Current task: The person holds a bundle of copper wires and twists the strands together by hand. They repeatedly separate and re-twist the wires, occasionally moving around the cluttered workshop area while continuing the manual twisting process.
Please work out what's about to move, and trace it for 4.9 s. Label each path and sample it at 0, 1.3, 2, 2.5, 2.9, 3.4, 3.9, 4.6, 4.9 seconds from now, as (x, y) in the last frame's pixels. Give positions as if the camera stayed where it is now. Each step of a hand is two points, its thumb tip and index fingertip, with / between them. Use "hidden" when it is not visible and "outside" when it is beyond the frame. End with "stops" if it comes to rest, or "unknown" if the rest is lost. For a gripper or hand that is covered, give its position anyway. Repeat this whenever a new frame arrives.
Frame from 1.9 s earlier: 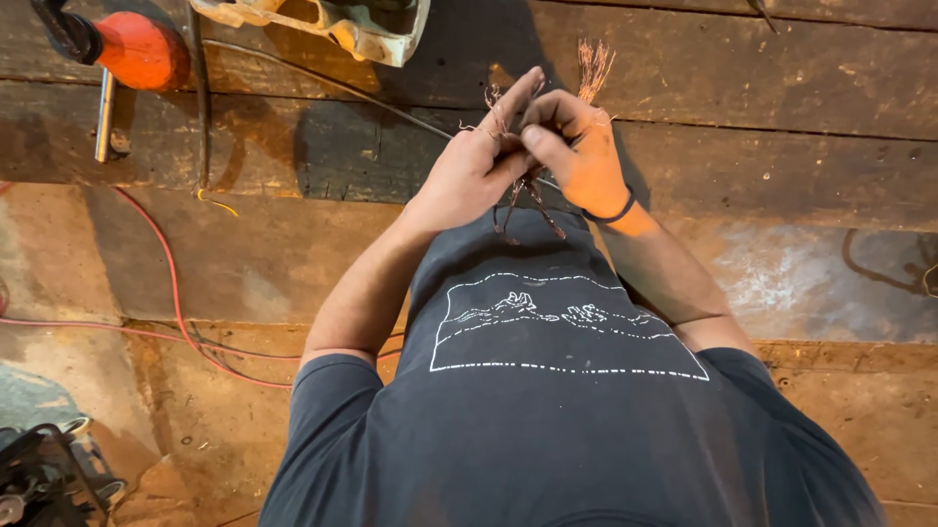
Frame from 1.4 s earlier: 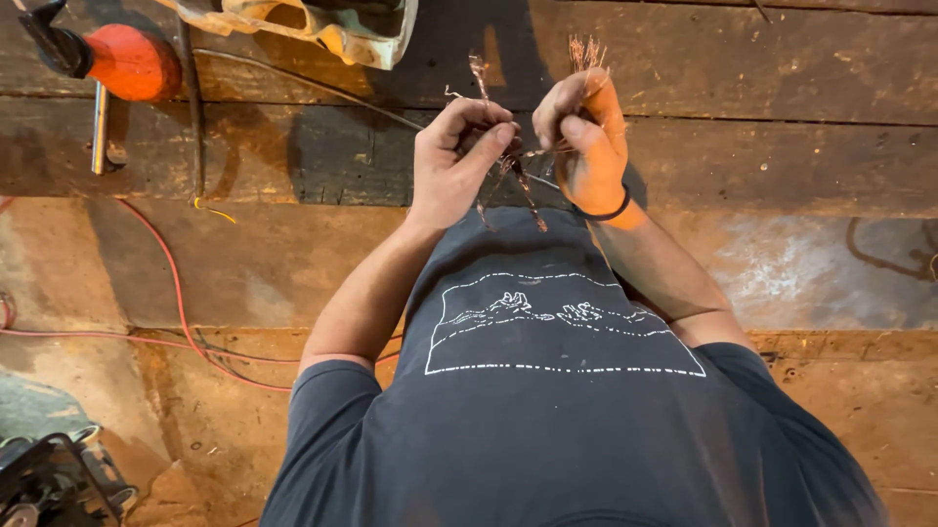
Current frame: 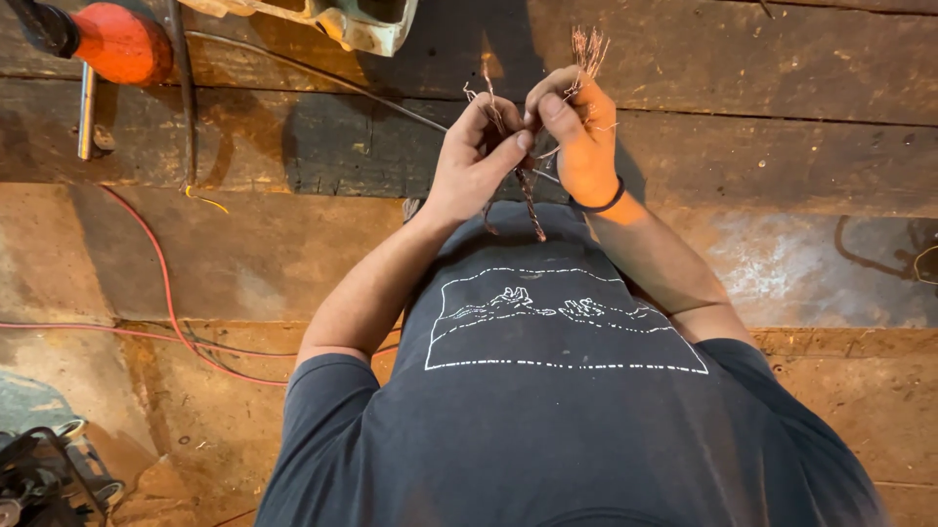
copper wire bundle with twisted branches: (517, 155) (583, 126) (590, 160) (602, 196) (615, 192) (605, 173) (603, 166) (616, 167) (614, 161)
left hand: (526, 144)/(519, 130) (588, 122)/(585, 139) (598, 161)/(604, 156) (595, 196)/(605, 194) (602, 193)/(618, 193) (602, 180)/(619, 177) (604, 178)/(618, 175) (612, 170)/(626, 166) (606, 165)/(619, 159)
right hand: (553, 102)/(542, 107) (684, 68)/(674, 69) (604, 169)/(599, 185) (608, 215)/(618, 208) (613, 216)/(615, 212) (612, 194)/(615, 178) (634, 174)/(616, 194) (629, 190)/(618, 201) (622, 198)/(623, 197)

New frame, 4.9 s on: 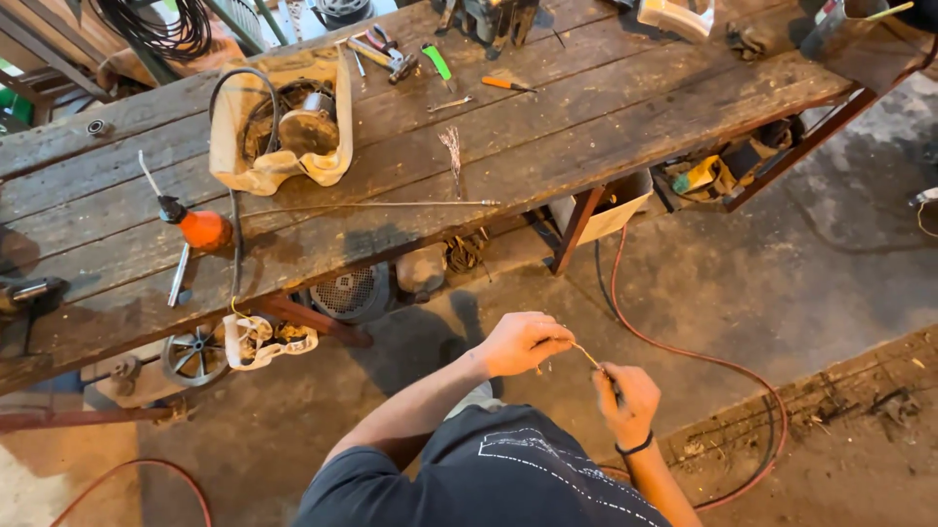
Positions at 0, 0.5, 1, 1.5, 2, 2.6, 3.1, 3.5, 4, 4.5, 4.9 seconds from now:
copper wire bundle with twisted branches: (570, 346) (571, 343) (565, 342) (557, 330) (555, 347) (571, 341) (565, 348) (564, 349) (563, 352) (557, 354) (566, 356)
left hand: (561, 346)/(567, 339) (565, 343)/(566, 338) (564, 343)/(570, 339) (554, 328)/(561, 328) (562, 333)/(569, 336) (569, 345)/(570, 338) (563, 347)/(561, 342) (564, 347)/(567, 347) (566, 356)/(562, 351) (556, 353)/(560, 349) (558, 364)/(563, 358)
right hand: (600, 370)/(599, 368) (592, 368)/(599, 347) (593, 366)/(602, 352) (589, 367)/(582, 375) (581, 367)/(583, 350) (580, 336)/(588, 335) (574, 335)/(582, 346) (592, 328)/(591, 329) (570, 347)/(578, 344) (569, 352)/(582, 360) (676, 344)/(660, 346)

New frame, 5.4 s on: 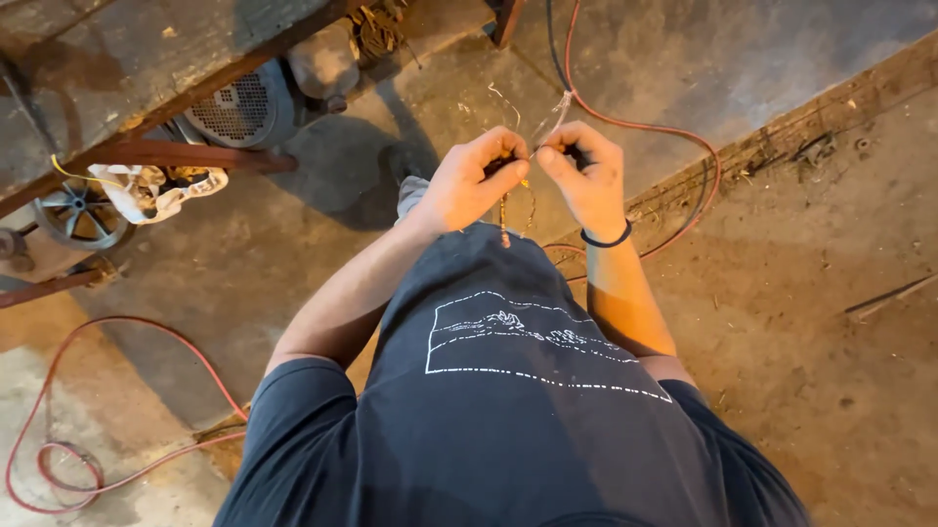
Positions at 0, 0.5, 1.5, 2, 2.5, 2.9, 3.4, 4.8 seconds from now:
copper wire bundle with twisted branches: (520, 162) (523, 169) (522, 182) (518, 193) (461, 207) (454, 215) (340, 85) outside
left hand: (521, 170)/(523, 160) (519, 173)/(528, 156) (524, 187)/(516, 186) (535, 190)/(541, 188) (507, 195)/(511, 200) (506, 196)/(506, 219) (377, 65)/(382, 61) (448, 132)/(444, 122)
right hand: (539, 154)/(548, 149) (545, 144)/(548, 152) (530, 156)/(544, 142) (595, 113)/(607, 97) (573, 149)/(569, 124) (556, 107)/(546, 141) (627, 133)/(618, 141) outside

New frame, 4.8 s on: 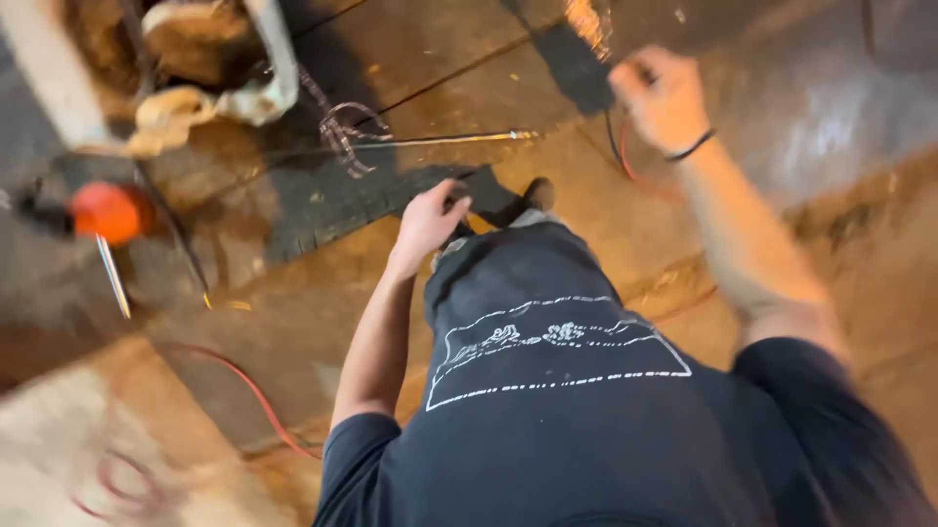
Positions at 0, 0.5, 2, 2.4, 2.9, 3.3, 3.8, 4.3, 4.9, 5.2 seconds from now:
frayed copper wire bundle with black stem: (595, 38) hidden (487, 292) (389, 338) (358, 353) (364, 351) (375, 342) (382, 336) stops
left hand: (465, 205)/(462, 191) (521, 275)/(524, 258) unknown
right hand: (613, 67)/(621, 77) (600, 222)/(607, 221) (528, 293)/(521, 302) (476, 313)/(482, 320) (455, 291)/(457, 277) (458, 276)/(472, 274) (457, 277)/(475, 276) (456, 284)/(462, 275) (468, 270)/(474, 263) (476, 263)/(482, 250)

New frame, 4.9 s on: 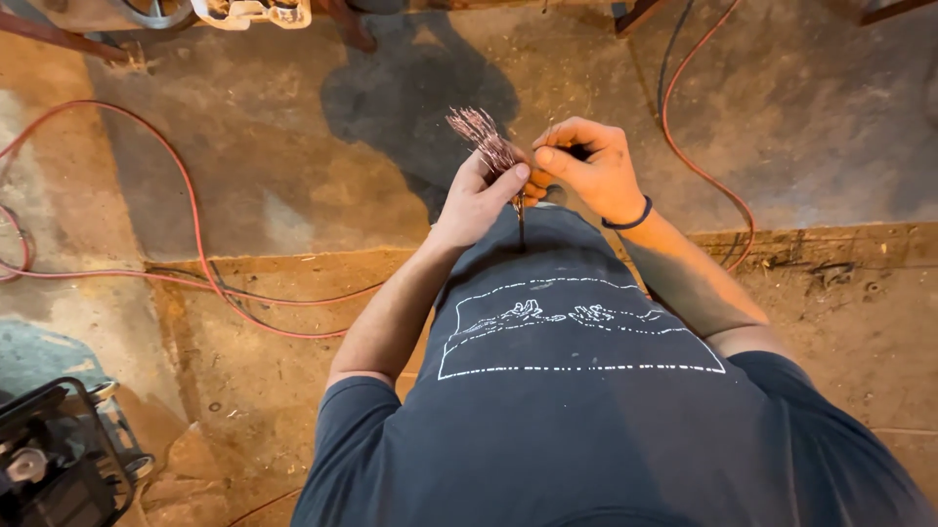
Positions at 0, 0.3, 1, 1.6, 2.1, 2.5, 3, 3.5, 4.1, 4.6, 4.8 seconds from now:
frayed copper wire bundle with black stem: (498, 155) (502, 152) (509, 158) (502, 154) (504, 154) (511, 153) (513, 154) (517, 152) (505, 146) (488, 126) (508, 122)
left hand: (521, 167)/(525, 161) (524, 169)/(525, 159) (532, 167)/(528, 163) (525, 161)/(525, 162) (529, 164)/(528, 166) (545, 168)/(540, 163) (539, 171)/(536, 177) (544, 170)/(539, 172) (527, 161)/(532, 162) (519, 144)/(528, 132) (533, 143)/(532, 142)
right hand: (535, 157)/(543, 153) (548, 153)/(556, 142) (530, 170)/(533, 152) (537, 156)/(543, 157) (565, 156)/(559, 158) (569, 159)/(562, 119) (551, 149)/(554, 147) (559, 143)/(560, 124) (547, 149)/(547, 143) (598, 121)/(599, 104) (575, 156)/(545, 130)

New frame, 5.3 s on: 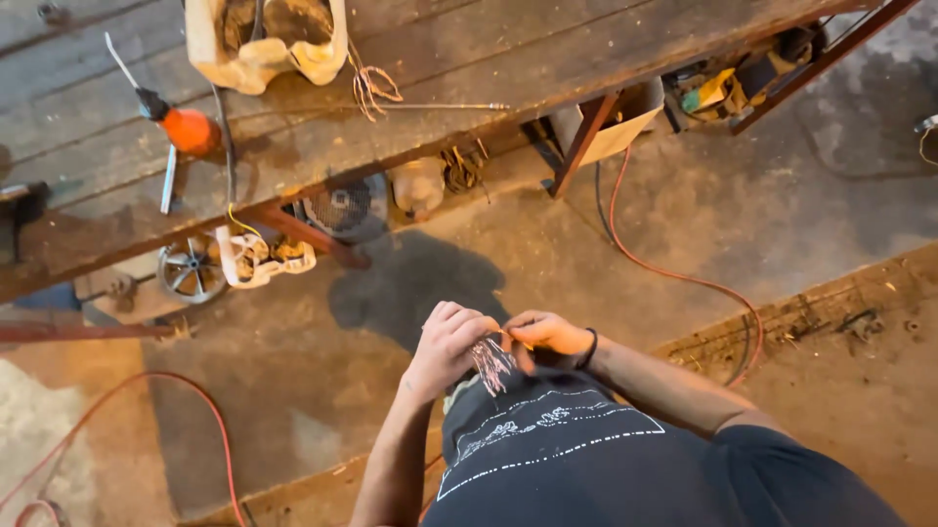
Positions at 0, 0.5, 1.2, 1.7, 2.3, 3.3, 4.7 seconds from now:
frayed copper wire bundle with black stem: (488, 351) (473, 353) (462, 332) (456, 343) (440, 333) (468, 316) (461, 352)
left hand: (482, 329)/(498, 324) (474, 323)/(490, 320) (471, 327)/(481, 315) (459, 339)/(470, 326) (459, 321)/(463, 313) (487, 320)/(485, 310) (490, 363)/(486, 353)
right hand: (515, 327)/(507, 342) (513, 309)/(517, 334) (514, 317)/(505, 308) (497, 330)/(500, 340) (500, 328)/(497, 331) (500, 314)/(504, 309) (489, 351)/(493, 344)

